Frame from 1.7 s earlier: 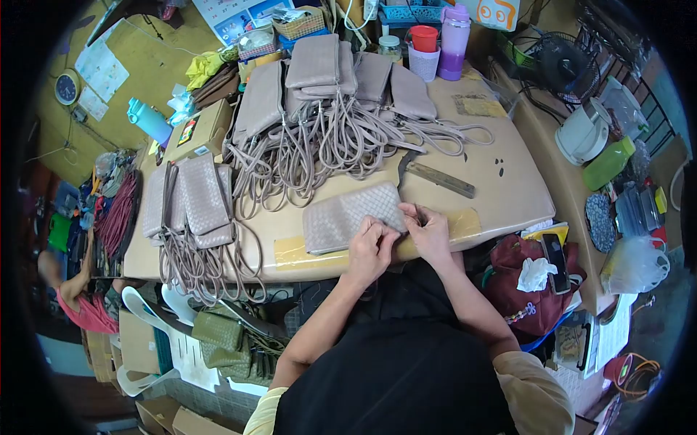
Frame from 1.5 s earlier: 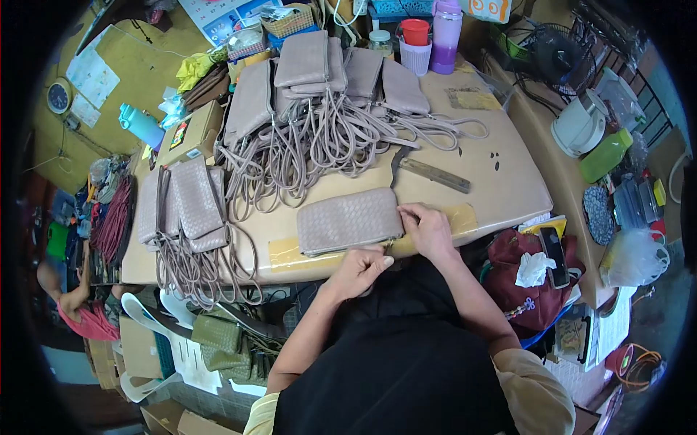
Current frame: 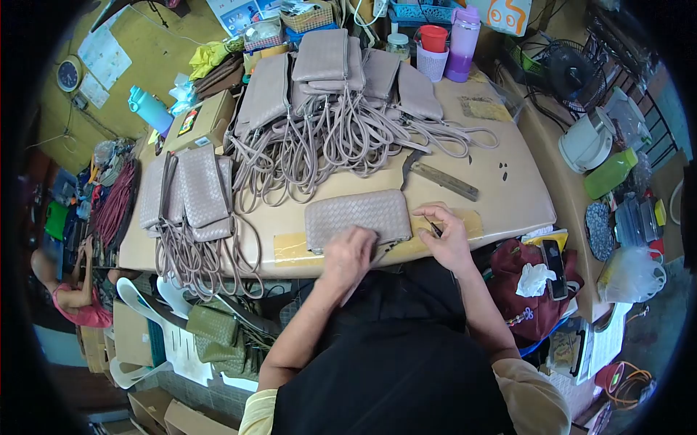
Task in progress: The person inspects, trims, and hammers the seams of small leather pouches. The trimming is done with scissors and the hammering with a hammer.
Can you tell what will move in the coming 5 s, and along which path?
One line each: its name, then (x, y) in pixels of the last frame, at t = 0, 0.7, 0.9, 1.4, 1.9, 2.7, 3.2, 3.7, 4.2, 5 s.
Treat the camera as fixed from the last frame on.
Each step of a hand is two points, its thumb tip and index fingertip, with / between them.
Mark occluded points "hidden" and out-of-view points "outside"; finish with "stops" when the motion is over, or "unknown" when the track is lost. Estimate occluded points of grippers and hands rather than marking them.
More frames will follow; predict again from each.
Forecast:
taupe woven leather pouch with wrist strap: (357, 219) (363, 241) (362, 223) (347, 208) (349, 238) (363, 250) (364, 247) (378, 249) (378, 259) (380, 275)
small black thread scissors: (435, 227) (411, 172) (407, 167) (389, 187) (378, 181) (375, 169) (385, 173) (397, 179) (395, 182) (391, 216)
left hand: (381, 257)/(369, 237) (338, 198)/(343, 193) (307, 201)/(302, 190) (324, 188)/(327, 193) (345, 235)/(340, 208) (341, 240)/(339, 206) (366, 227)/(352, 180) (349, 210)/(358, 196) (356, 230)/(360, 195) (351, 232)/(353, 230)
right hand: (423, 232)/(417, 216) (378, 177)/(378, 158) (380, 164)/(389, 161) (363, 187)/(366, 174) (360, 187)/(354, 176) (362, 171)/(361, 171) (369, 182)/(364, 183) (383, 179)/(373, 187) (365, 187)/(366, 188) (377, 232)/(366, 227)

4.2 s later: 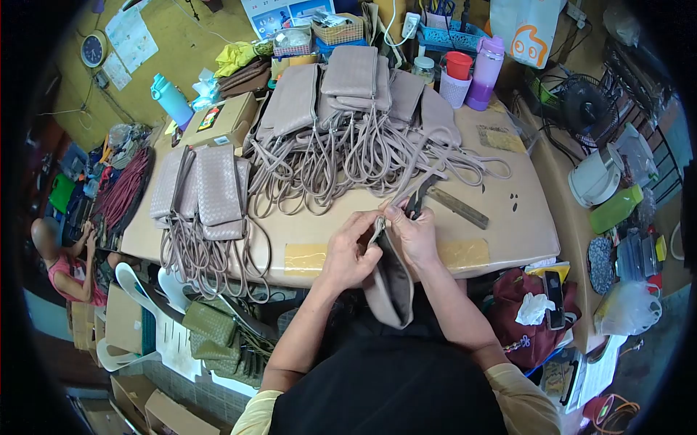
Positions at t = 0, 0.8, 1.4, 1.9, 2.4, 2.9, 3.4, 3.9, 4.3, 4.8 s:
taupe woven leather pouch with wrist strap: (390, 277) (389, 293) (390, 296) (383, 293) (382, 293) (386, 295) (375, 289) (380, 293) (386, 294) (375, 300)
small black thread scissors: (414, 204) (405, 237) (410, 234) (408, 238) (388, 246) (399, 244) (406, 238) (406, 238) (405, 236) (393, 249)
left hand: (371, 247)/(379, 214) (366, 249)/(368, 247) (370, 248)/(371, 238) (356, 241)/(356, 242) (355, 235)/(358, 239) (337, 229)/(343, 237) (352, 247)/(356, 237) (370, 254)/(372, 242) (373, 245)/(372, 243) (372, 242)/(374, 244)
right hand: (385, 207)/(385, 208) (390, 251)/(380, 245) (390, 245)/(383, 246) (387, 248)/(383, 247) (390, 254)/(390, 239) (389, 249)/(391, 239) (387, 245)/(388, 244) (386, 244)/(391, 248) (387, 242)/(389, 245) (393, 257)/(397, 243)

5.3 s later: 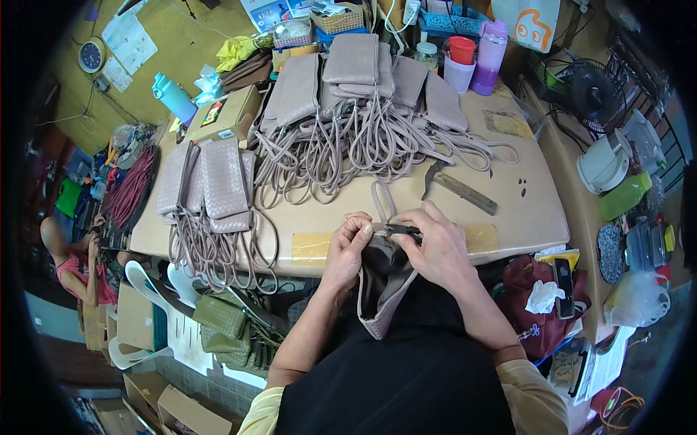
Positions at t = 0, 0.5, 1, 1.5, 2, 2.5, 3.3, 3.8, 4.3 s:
small black thread scissors: (402, 229) (395, 234) (395, 235) (403, 229) (399, 236) (417, 229) (405, 225) (393, 235) (389, 235)
left hand: (372, 228)/(373, 229) (377, 225)/(379, 228) (370, 226)/(372, 230) (363, 223)/(369, 222) (361, 222)/(368, 218) (317, 223)/(310, 211) (375, 236)/(371, 234) (372, 232)/(369, 228) (364, 234)/(360, 233)
right hand: (400, 240)/(407, 225) (396, 244)/(405, 226) (396, 241)/(404, 222) (396, 239)/(406, 219) (389, 243)/(400, 225) (401, 239)/(401, 234) (388, 233)/(387, 234) (396, 247)/(399, 227) (394, 247)/(396, 236)

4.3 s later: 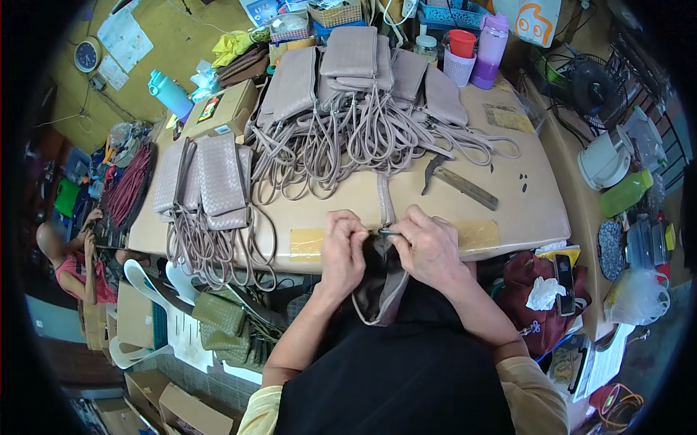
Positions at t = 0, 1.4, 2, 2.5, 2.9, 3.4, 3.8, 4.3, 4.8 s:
taupe woven leather pouch with wrist strap: (380, 281) (382, 282) (393, 265) (395, 268) (386, 255) (385, 252) (379, 249) (386, 260) (374, 259)
small black thread scissors: (389, 232) (412, 243) (409, 248) (443, 239) (440, 243) (436, 231) (431, 238) (429, 240) (403, 189)
left hand: (363, 230)/(359, 229) (375, 237)/(366, 211) (373, 235)/(365, 211) (364, 234)/(369, 219) (350, 220)/(354, 239) (358, 225)/(359, 231) (350, 220)/(355, 224) (362, 220)/(366, 225) (329, 209)/(349, 209)
right hand: (394, 243)/(396, 232) (399, 243)/(402, 238) (409, 242)/(396, 228) (425, 227)/(434, 218) (417, 238)/(421, 232) (408, 242)/(411, 238) (406, 243)/(414, 242) (402, 252)/(402, 236) (403, 204)/(409, 177)

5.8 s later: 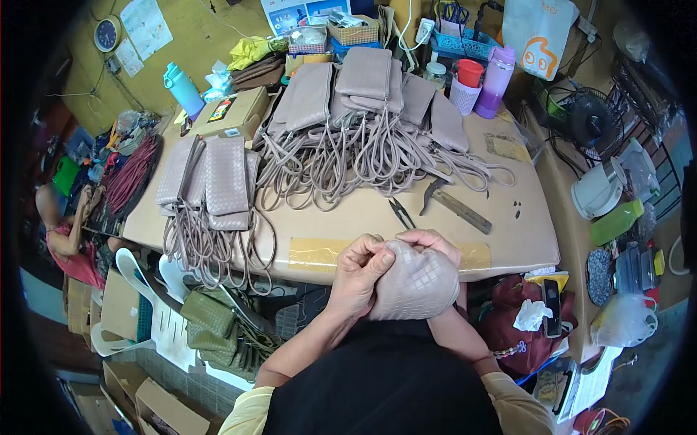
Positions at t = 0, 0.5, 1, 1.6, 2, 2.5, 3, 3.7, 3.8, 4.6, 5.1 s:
taupe woven leather pouch with wrist strap: (415, 282) (397, 262) (349, 227) (369, 238) (360, 249) (354, 245) (369, 253) (371, 258) (372, 258) (311, 208) (350, 216)
small black thread scissors: (402, 214) (402, 214) (402, 214) (402, 214) (402, 214) (402, 214) (402, 214) (402, 214) (402, 214) (409, 221) (447, 230)
left hand: (392, 254)/(389, 255) (381, 260)/(386, 249) (276, 216)/(279, 194) (344, 224)/(339, 198) (325, 231)/(336, 236) (325, 212)/(313, 196) (390, 261)/(373, 215) (308, 233)/(321, 241) (309, 234)/(318, 247) (314, 255)/(306, 248) (354, 267)/(359, 255)
right hand: (398, 249)/(401, 232) (403, 226)/(416, 183) (358, 268)/(353, 242) (401, 215)/(366, 203) (373, 239)/(374, 213) (391, 262)/(394, 238) (419, 277)/(419, 273) (422, 247)/(419, 236) (428, 243)/(424, 240) (415, 232)/(416, 225) (451, 241)/(454, 230)

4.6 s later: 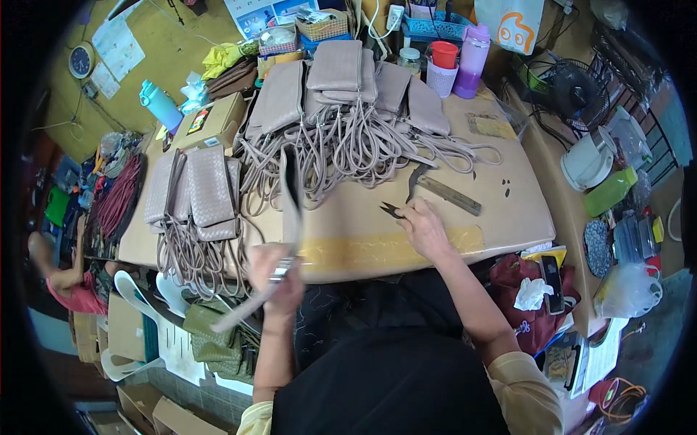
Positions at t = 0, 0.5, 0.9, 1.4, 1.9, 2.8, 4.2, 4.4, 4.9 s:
taupe woven leather pouch with wrist strap: (291, 209) (334, 212) (367, 239) (386, 227) (357, 227) (362, 240) (355, 234) (356, 235) (366, 227)
small black thread scissors: (393, 211) (434, 216) (441, 214) stops
hammer with wooden handle: (443, 191) (443, 191) (443, 191) (443, 191) (443, 191) (443, 191) (436, 208) (434, 198) (456, 188)
left hand: (299, 256)/(290, 250) (344, 263)/(347, 251) (335, 256)/(333, 239) (361, 254)/(353, 237) (296, 248)/(292, 243) (305, 216)/(312, 225) (400, 254)/(400, 227) (402, 260)/(398, 234) (401, 259)/(403, 229)
right hand: (403, 221)/(402, 214) (440, 227)/(442, 215) (349, 264)/(350, 240) (362, 256)/(362, 244) (424, 195)/(428, 197) (407, 204)/(404, 216) (438, 228)/(444, 202) (442, 224)/(441, 186) (459, 220)/(454, 185)

